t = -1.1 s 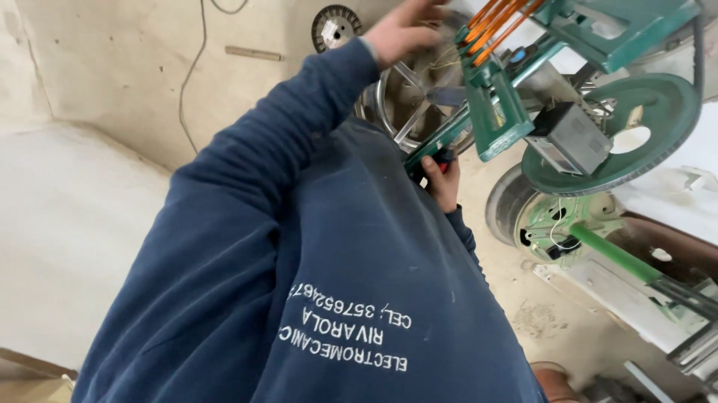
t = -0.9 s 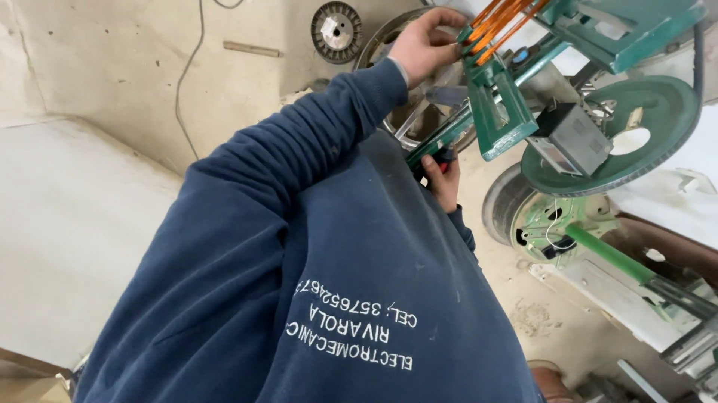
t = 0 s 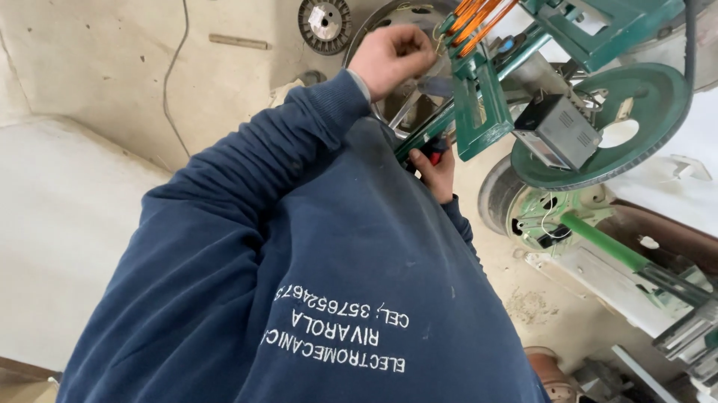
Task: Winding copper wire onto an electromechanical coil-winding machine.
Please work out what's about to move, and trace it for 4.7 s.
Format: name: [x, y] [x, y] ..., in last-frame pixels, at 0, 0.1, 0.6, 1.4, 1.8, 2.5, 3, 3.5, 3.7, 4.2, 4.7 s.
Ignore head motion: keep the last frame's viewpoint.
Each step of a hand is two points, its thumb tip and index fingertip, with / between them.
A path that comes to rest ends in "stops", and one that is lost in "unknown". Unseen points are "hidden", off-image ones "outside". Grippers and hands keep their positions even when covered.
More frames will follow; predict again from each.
left hand: [428, 60]/[429, 49] [429, 47]/[415, 23] [432, 67]/[424, 60] [433, 57]/[427, 30] [440, 66]/[434, 38] [417, 48]/[431, 47] [428, 49]/[431, 51] [436, 72]/[427, 47] [411, 93]/[420, 64] [437, 70]/[423, 53] [446, 55]/[441, 48]

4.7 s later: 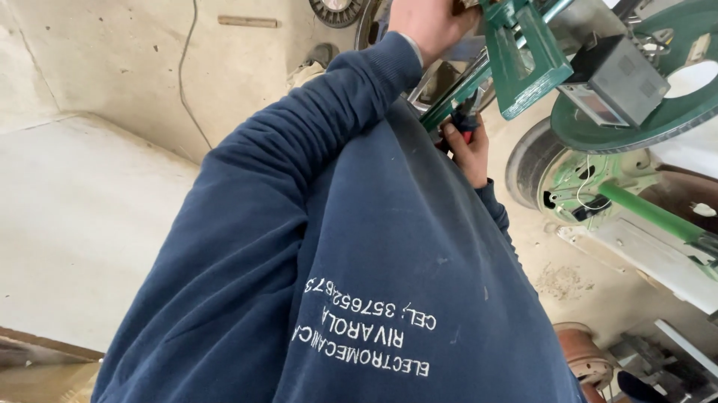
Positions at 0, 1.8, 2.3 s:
red and black pliers: [466, 123] [461, 124] [448, 131]
left hand: [476, 11]/[469, 4] [458, 15]/[454, 24] [450, 31]/[442, 24]
right hand: [450, 126]/[455, 110] [449, 128]/[447, 119] [432, 143]/[425, 120]

